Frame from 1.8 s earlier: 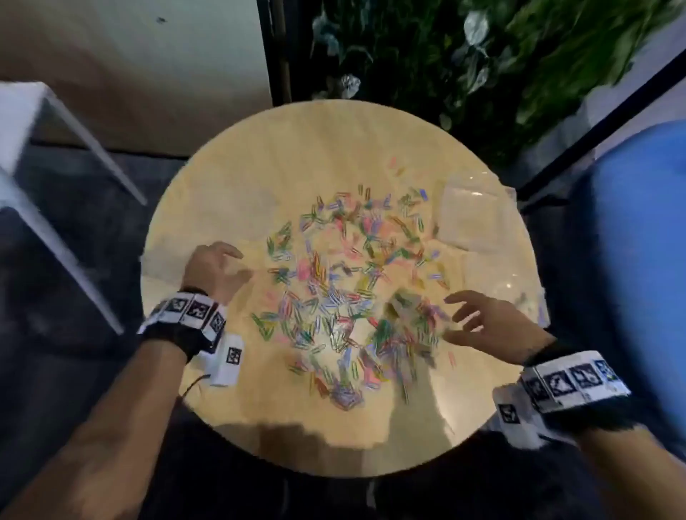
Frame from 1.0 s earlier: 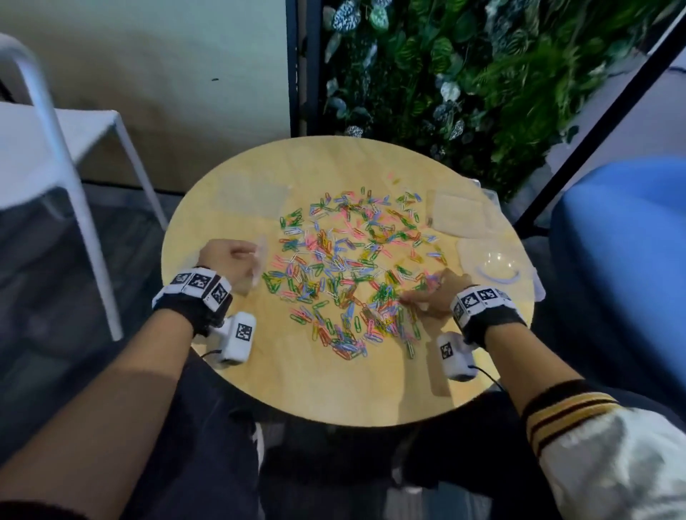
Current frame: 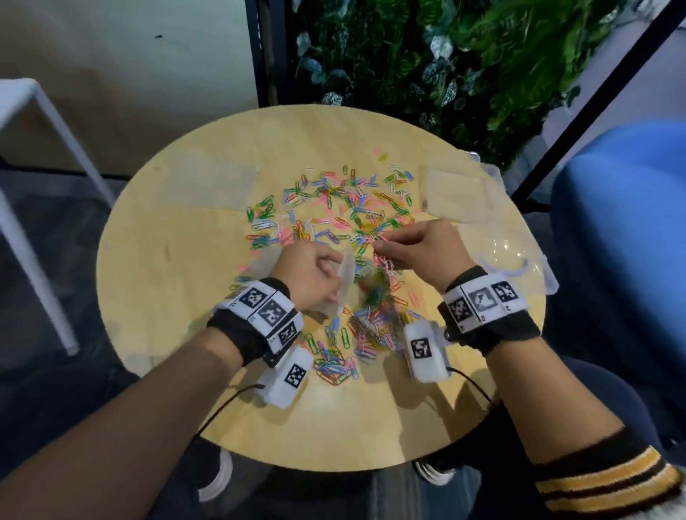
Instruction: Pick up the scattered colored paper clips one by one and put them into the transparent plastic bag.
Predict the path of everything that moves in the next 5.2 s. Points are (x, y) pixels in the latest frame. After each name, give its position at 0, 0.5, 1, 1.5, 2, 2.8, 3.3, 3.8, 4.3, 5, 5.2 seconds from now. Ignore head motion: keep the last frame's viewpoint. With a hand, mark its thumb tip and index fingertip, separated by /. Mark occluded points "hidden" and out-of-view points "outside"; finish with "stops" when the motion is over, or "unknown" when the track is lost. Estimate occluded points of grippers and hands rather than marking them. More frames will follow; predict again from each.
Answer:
transparent plastic bag: (334, 283) (338, 282) (346, 280) (262, 236) (232, 212) (329, 268) (327, 288) (323, 288) (316, 270) (151, 217) (199, 240)
small bunch of colored paper clips: hidden hidden hidden hidden (355, 282) (355, 237) (345, 261) (339, 263) hidden hidden hidden
left hand: (333, 277)/(341, 261) (347, 263)/(355, 249) (346, 260)/(357, 243) (248, 209)/(261, 189) (209, 182)/(216, 155) (329, 258)/(331, 251) (338, 266)/(341, 255) (327, 265)/(337, 253) (317, 249)/(332, 240) (151, 194)/(164, 176) (211, 216)/(215, 207)
right hand: (375, 242)/(379, 244) (356, 258)/(352, 270) (364, 259)/(347, 263) (390, 329)/(419, 279) (365, 286)/(363, 280) (357, 243)/(359, 242) (337, 273)/(330, 272) (341, 274)/(335, 274) (332, 275)/(325, 274) (212, 332)/(225, 286) (267, 352)/(246, 314)

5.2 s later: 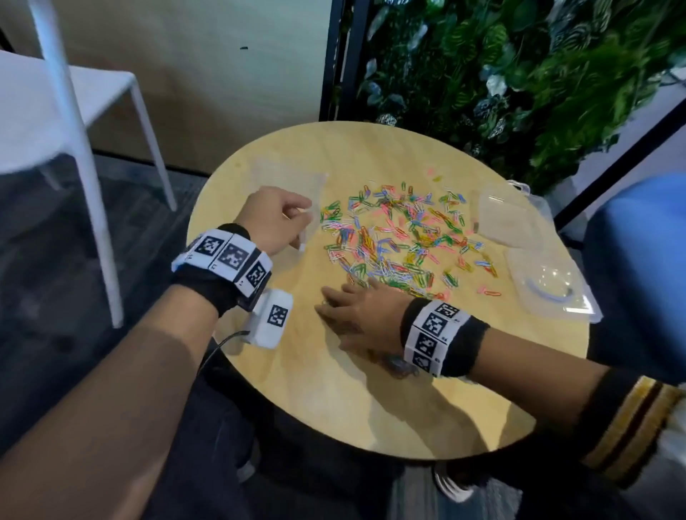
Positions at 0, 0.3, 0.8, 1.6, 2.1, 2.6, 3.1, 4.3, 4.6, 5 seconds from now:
transparent plastic bag: (302, 231) (323, 261) (347, 269) (379, 289) (385, 295) (371, 270) (377, 280) (396, 280) (402, 280) (389, 270)
small bunch of colored paper clips: hidden hidden (382, 262) (404, 252) hidden hidden hidden hidden hidden hidden
left hand: (307, 211)/(307, 204) (329, 246)/(329, 250) (353, 251)/(353, 250) (400, 255)/(407, 230) (406, 262)/(417, 227) (380, 242)/(395, 212) (386, 257)/(402, 232) (408, 243)/(411, 234) (411, 247)/(417, 239) (394, 240)/(402, 236)
right hand: (338, 340)/(318, 304) (371, 312)/(352, 309) (386, 268)/(385, 263) (403, 272)/(403, 262) (409, 282)/(393, 278) (448, 351)/(448, 305) (418, 322)/(417, 303) (405, 261)/(392, 250) (415, 269)/(406, 273) (446, 265)/(437, 259)

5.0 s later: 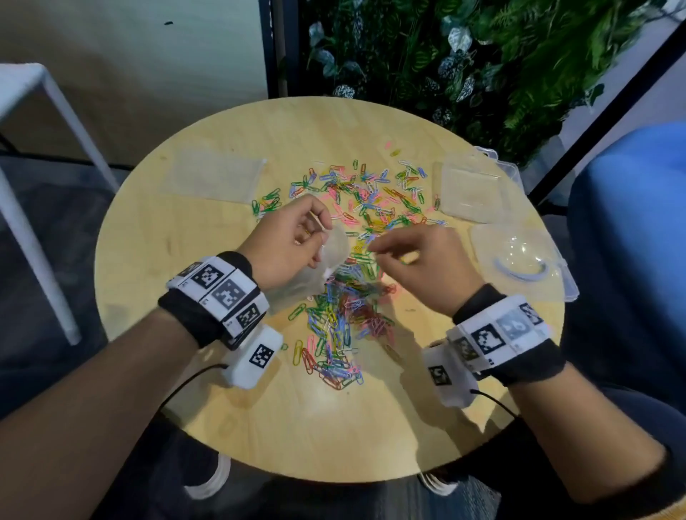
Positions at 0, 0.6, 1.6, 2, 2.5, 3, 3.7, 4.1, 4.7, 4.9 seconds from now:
transparent plastic bag: (316, 268) (285, 269) (304, 277) (306, 293) (307, 288) (276, 285) (265, 268) (291, 273) (290, 289) (294, 289)
small bunch of colored paper clips: hidden (347, 298) (328, 251) (335, 259) hidden hidden hidden hidden hidden hidden
small bunch of colored paper clips: hidden hidden hidden hidden hidden hidden (328, 351) (357, 269) (313, 239) (316, 258)
left hand: (321, 233)/(326, 228) (291, 223)/(300, 215) (307, 237)/(312, 225) (321, 249)/(327, 239) (316, 247)/(324, 238) (283, 228)/(299, 218) (273, 254)/(271, 240) (295, 254)/(301, 252) (302, 252)/(315, 247) (306, 251)/(313, 244)
right hand: (380, 257)/(370, 251) (335, 316)/(344, 278) (326, 263)/(324, 256) (318, 269)/(320, 270) (331, 275)/(315, 278) (329, 265)/(303, 274) (339, 352)/(334, 354) (359, 274)/(360, 272) (319, 250)/(318, 252) (318, 269)/(321, 262)

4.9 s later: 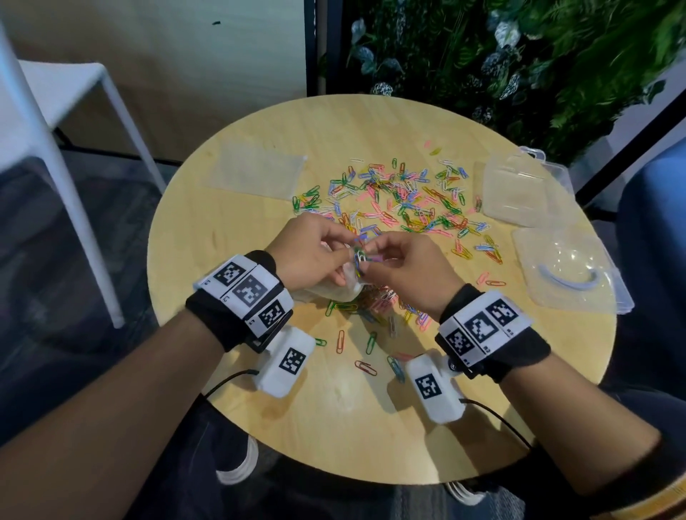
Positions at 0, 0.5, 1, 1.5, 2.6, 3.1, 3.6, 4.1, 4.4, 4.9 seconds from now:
transparent plastic bag: (337, 285) (342, 286) (334, 281) (304, 250) (344, 269) (342, 276) (343, 277) (331, 259) (311, 232) (320, 246)
small bunch of colored paper clips: hidden hidden hidden hidden (384, 224) (372, 242) (367, 253) hidden hidden hidden
left hand: (350, 248)/(357, 241) (358, 249)/(367, 246) (350, 244)/(364, 241) (303, 212)/(319, 204) (354, 236)/(365, 233) (356, 237)/(368, 231) (363, 237)/(377, 232) (337, 220)/(347, 210) (308, 193)/(314, 192) (328, 200)/(328, 202)
right hand: (361, 266)/(365, 259) (377, 276)/(355, 274) (376, 278)/(358, 286) (328, 366)/(334, 344) (387, 230)/(384, 221) (372, 251)/(373, 245) (368, 267)/(356, 250) (399, 234)/(370, 223) (426, 328)/(433, 269) (372, 289)/(374, 272)

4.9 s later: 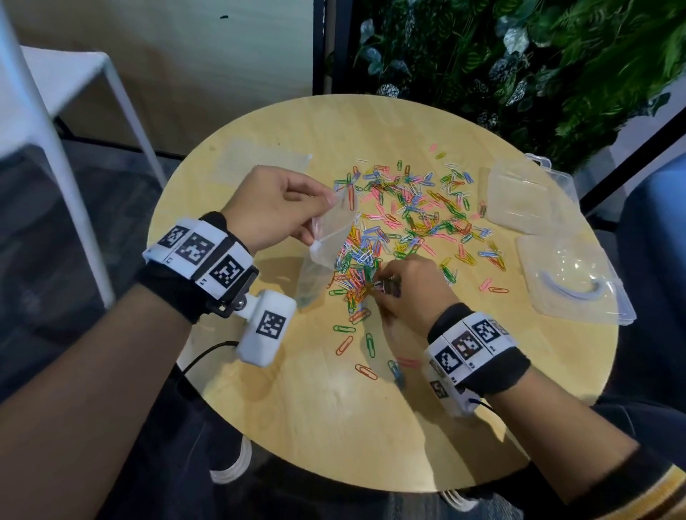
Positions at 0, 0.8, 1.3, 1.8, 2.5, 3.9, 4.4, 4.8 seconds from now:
transparent plastic bag: (325, 247) (351, 275) (346, 281) (332, 257) (308, 246) (327, 271) (333, 270) (339, 266)
small bunch of colored paper clips: (381, 285) (404, 220) (378, 252) hidden hidden hidden hidden hidden
left hand: (334, 200)/(334, 202) (377, 239)/(378, 244) (371, 239)/(377, 236) (342, 221)/(354, 220) (315, 202)/(319, 201) (342, 228)/(351, 230) (344, 230)/(354, 231) (346, 232)/(358, 235)
right hand: (374, 291)/(377, 274) (414, 226)/(408, 217) (389, 251)/(375, 244) (350, 315)/(341, 308) (376, 366)/(345, 335) (353, 233)/(355, 230) (366, 238)/(354, 237) (374, 241)/(380, 238)

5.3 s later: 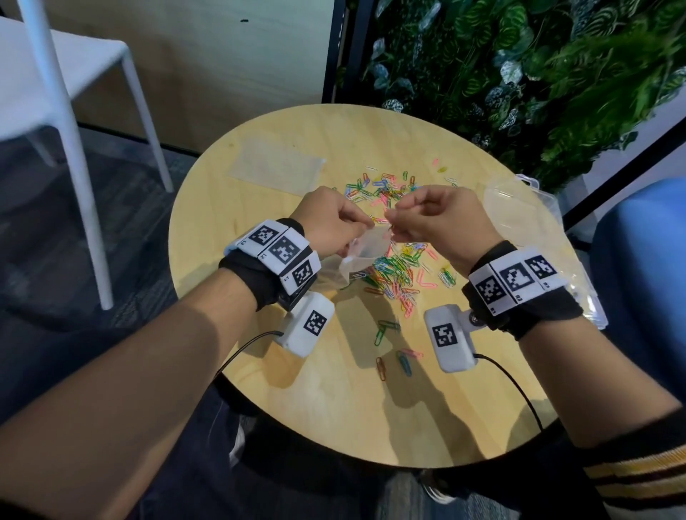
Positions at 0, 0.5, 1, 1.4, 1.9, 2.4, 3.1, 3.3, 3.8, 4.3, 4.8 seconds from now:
transparent plastic bag: (354, 257) (305, 234) (254, 205) (297, 226) (319, 239) (323, 247) (325, 253) (324, 254) (332, 240) (328, 250) (342, 247)
small bunch of colored paper clips: hidden hidden hidden (357, 252) (393, 222) (361, 202) (348, 216) hidden hidden hidden hidden
left hand: (362, 225)/(371, 226) (295, 203)/(316, 198) (258, 169)/(267, 166) (308, 198)/(310, 199) (331, 215)/(333, 213) (341, 216)/(348, 212) (340, 212)/(345, 209) (337, 213)/(345, 207) (329, 211)/(336, 207) (325, 228)/(335, 223) (340, 224)/(355, 222)
right hand: (389, 218)/(398, 211) (370, 189)/(357, 183) (300, 267)/(291, 232) (363, 253)/(358, 250) (395, 221)/(397, 219) (368, 206)/(364, 204) (348, 225)/(350, 224) (354, 235)/(348, 234) (374, 312)/(398, 268) (371, 305)/(416, 260) (391, 266)/(395, 272)

